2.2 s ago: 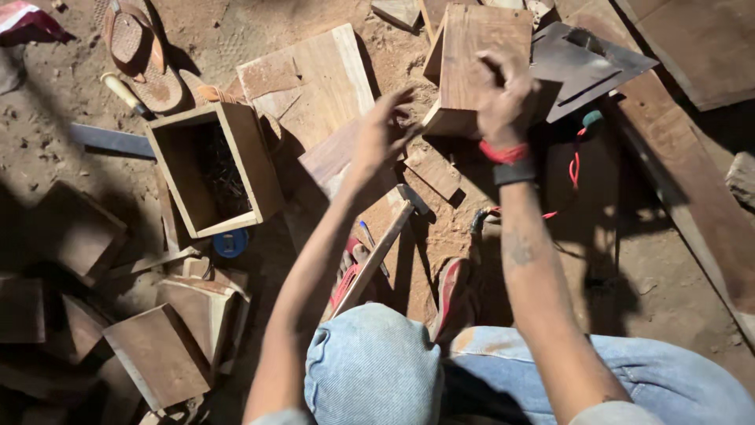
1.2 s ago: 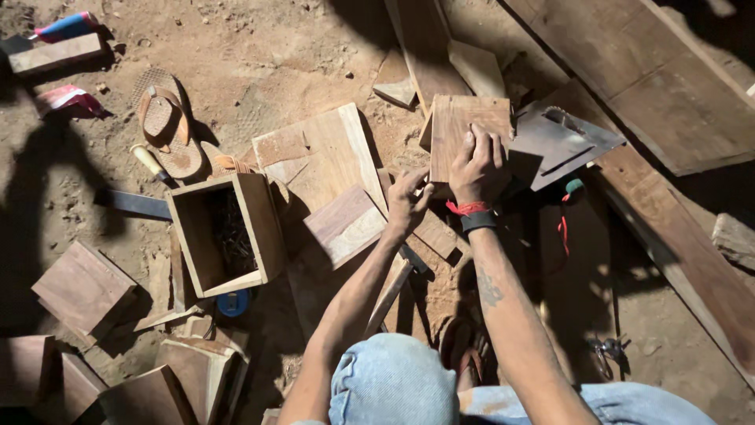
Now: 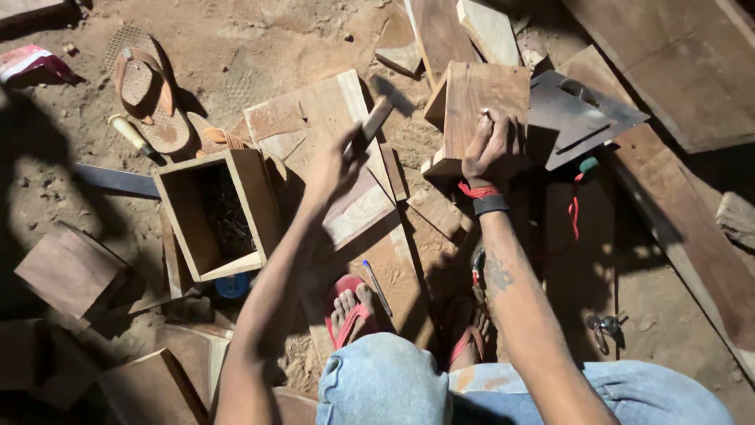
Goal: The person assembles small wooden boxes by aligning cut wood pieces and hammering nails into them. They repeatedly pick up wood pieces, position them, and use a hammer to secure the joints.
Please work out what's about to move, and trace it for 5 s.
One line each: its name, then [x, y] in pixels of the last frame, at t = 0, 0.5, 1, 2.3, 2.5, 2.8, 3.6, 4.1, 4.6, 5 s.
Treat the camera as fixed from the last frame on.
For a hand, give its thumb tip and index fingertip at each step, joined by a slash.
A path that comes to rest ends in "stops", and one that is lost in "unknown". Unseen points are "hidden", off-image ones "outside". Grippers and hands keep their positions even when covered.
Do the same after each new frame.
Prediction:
wooden-handled hammer: [359, 139] [336, 169] [340, 178] [384, 214] [386, 230] [408, 225] [442, 211] [416, 224] [355, 242] [384, 197]
partly assembled wooden box: [481, 118] [480, 121] [477, 123] [471, 126] [470, 125] [471, 125] [470, 125] [467, 125] [469, 115] [474, 103]
small metal nail: [485, 113] [483, 117] [484, 123] [462, 154] [459, 155] [457, 157] [451, 161] [448, 163] [451, 134] [451, 134]
left hand: [366, 153]/[361, 121] [390, 151]/[403, 130] [386, 155]/[395, 137] [361, 242]/[339, 194] [366, 261]/[363, 240] [377, 273]/[368, 237] [390, 260]/[380, 221] [384, 261]/[375, 242] [351, 279]/[343, 264] [369, 255]/[358, 220]
right hand: [487, 117]/[483, 111] [487, 120]/[482, 117] [484, 124]/[478, 122] [458, 155]/[458, 145] [455, 154]/[459, 145] [454, 156]/[457, 147] [453, 166]/[454, 159] [447, 185]/[443, 174] [482, 106]/[492, 116] [476, 99]/[512, 102]

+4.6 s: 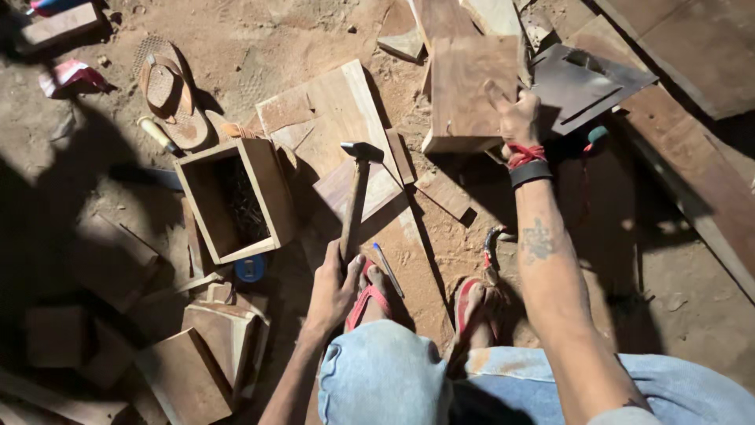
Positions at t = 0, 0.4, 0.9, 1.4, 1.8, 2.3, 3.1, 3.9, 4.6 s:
wooden-handled hammer: [354, 213] [375, 170] [372, 82] [368, 82] [385, 145] [362, 225] [339, 147] [353, 104] [396, 151]
partly assembled wooden box: [474, 94] [479, 82] stops
left hand: [360, 258]/[353, 245] [375, 233]/[363, 199] [356, 181]/[353, 161] [349, 198]/[349, 176] [369, 204]/[367, 185] [366, 244]/[364, 239] [367, 134]/[371, 105] [364, 131]/[350, 89] [371, 208]/[368, 182]
right hand: [486, 84]/[499, 95] [479, 77]/[519, 78] [474, 83]/[504, 84] [471, 77]/[497, 75] [475, 77]/[499, 75] [447, 116]/[479, 80] [452, 117]/[459, 91] [456, 114]/[462, 88] [444, 119]/[479, 72]

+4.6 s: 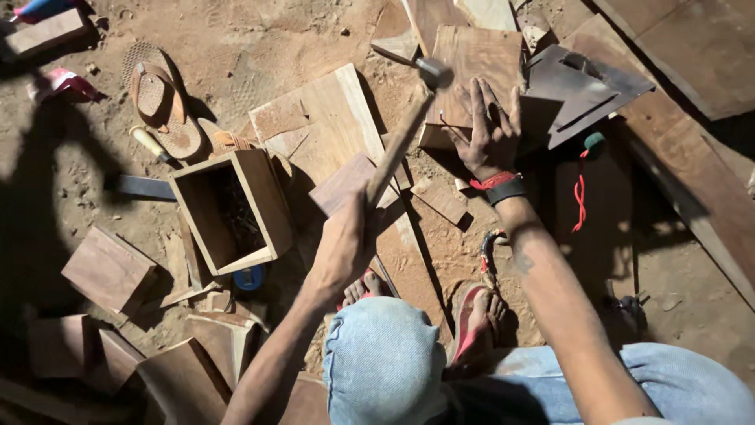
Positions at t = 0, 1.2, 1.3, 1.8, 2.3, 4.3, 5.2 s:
wooden-handled hammer: [392, 159] [364, 144] [275, 88] [306, 99] [372, 133] [245, 316] [345, 250]
left hand: [368, 217]/[365, 191] [360, 200]/[348, 193] [314, 190]/[301, 183] [329, 188]/[310, 176] [342, 184]/[374, 206] [331, 232]/[319, 212] [276, 262]/[270, 251]
right hand: [440, 125]/[474, 78] [445, 120]/[461, 84] [444, 123]/[462, 86] [438, 126]/[472, 82] [450, 129]/[480, 71] [441, 139]/[479, 80] [498, 116]/[509, 91]

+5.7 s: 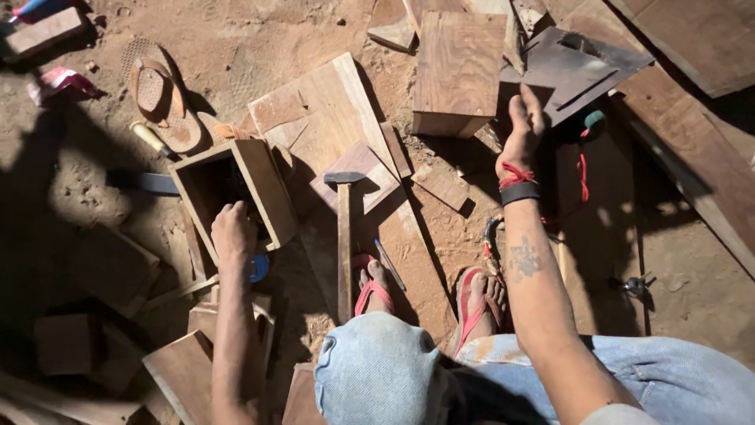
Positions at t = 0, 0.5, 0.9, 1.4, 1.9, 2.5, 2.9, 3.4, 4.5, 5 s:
small metal nail: hidden hidden hidden hidden [321, 163] [372, 167] [370, 152] [419, 107] hidden hidden
left hand: [249, 213]/[245, 211] [245, 209]/[243, 210] [246, 205]/[251, 201] [241, 199]/[238, 202] [320, 175]/[318, 163] [361, 172]/[371, 164] [323, 185]/[324, 176] [232, 189]/[223, 178] [232, 177]/[228, 172] [384, 172]/[385, 165]
right hand: [518, 99]/[523, 85] [521, 92]/[530, 76] [521, 97]/[531, 85] [527, 99]/[538, 87] [388, 133]/[378, 120] [374, 155]/[373, 154] [376, 150]/[373, 148] [426, 106]/[420, 98] [400, 128]/[395, 117] [397, 148]/[374, 160]

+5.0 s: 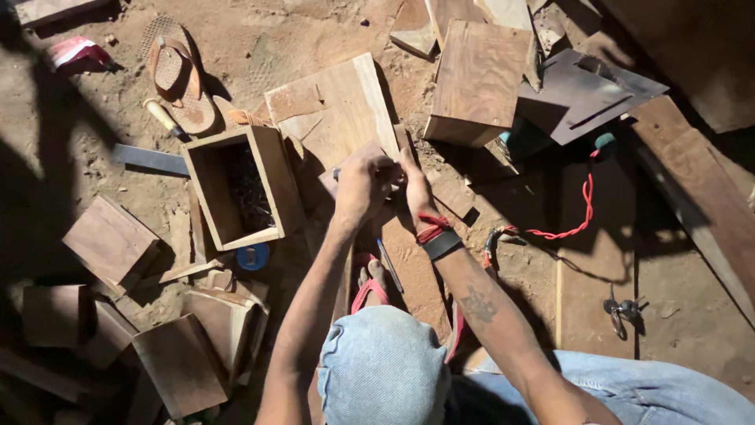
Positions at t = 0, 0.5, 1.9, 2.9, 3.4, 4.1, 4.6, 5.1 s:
wooden-handled hammer: [344, 262] [344, 262] [357, 224] [464, 135] [454, 143] [437, 61] [507, 100] [471, 117]
small metal nail: hidden [417, 173] [470, 111] hidden hidden [461, 122] stops
left hand: [393, 172]/[395, 166] [398, 167]/[392, 143] [364, 244]/[359, 223] [410, 217]/[402, 174] [392, 215]/[393, 174] [366, 196]/[360, 178] [379, 196]/[381, 166] [380, 183]/[363, 179]
right hand: [406, 151]/[382, 161] [425, 148]/[406, 154] [471, 112]/[475, 106] [471, 119]/[475, 113] [465, 117]/[471, 112] [483, 84]/[491, 110] [481, 82]/[487, 107] [474, 80]/[486, 97]

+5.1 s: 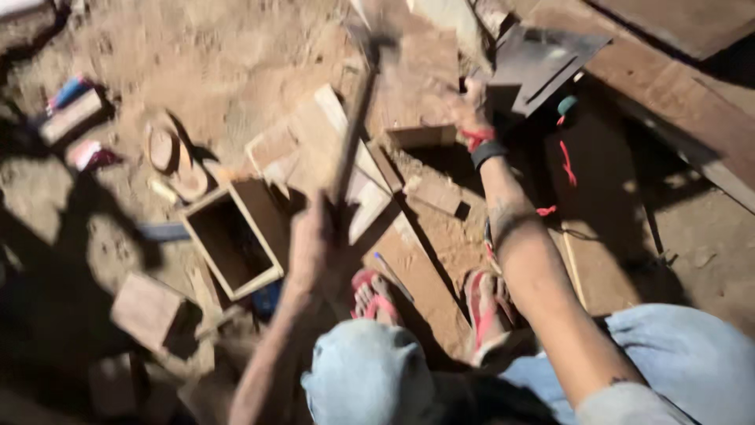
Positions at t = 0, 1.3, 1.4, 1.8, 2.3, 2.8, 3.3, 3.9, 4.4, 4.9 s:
wooden-handled hammer: [352, 139] [135, 213] [148, 165] [216, 221] [346, 148] [384, 193] [383, 242] [351, 266] [272, 334] [272, 334]
partly assembled wooden box: [421, 86] [423, 89] [422, 89] [422, 89] [422, 90] [425, 89] [432, 79] [428, 100] [426, 157] [444, 106]
left hand: [349, 204]/[333, 204] [258, 233]/[250, 219] [283, 247]/[269, 229] [306, 229]/[305, 212] [354, 236]/[341, 226] [394, 248]/[380, 232] [400, 273]/[387, 267] [375, 285]/[366, 294] [396, 167]/[375, 119] [440, 124]/[416, 92]
right hand: [428, 81]/[448, 92] [428, 76]/[452, 76] [430, 76]/[448, 75] [435, 88]/[455, 89] [430, 82]/[447, 79] [433, 83]/[446, 80] [440, 36]/[457, 33] [438, 46]/[452, 49] [391, 112]/[406, 103] [463, 27]/[459, 42]

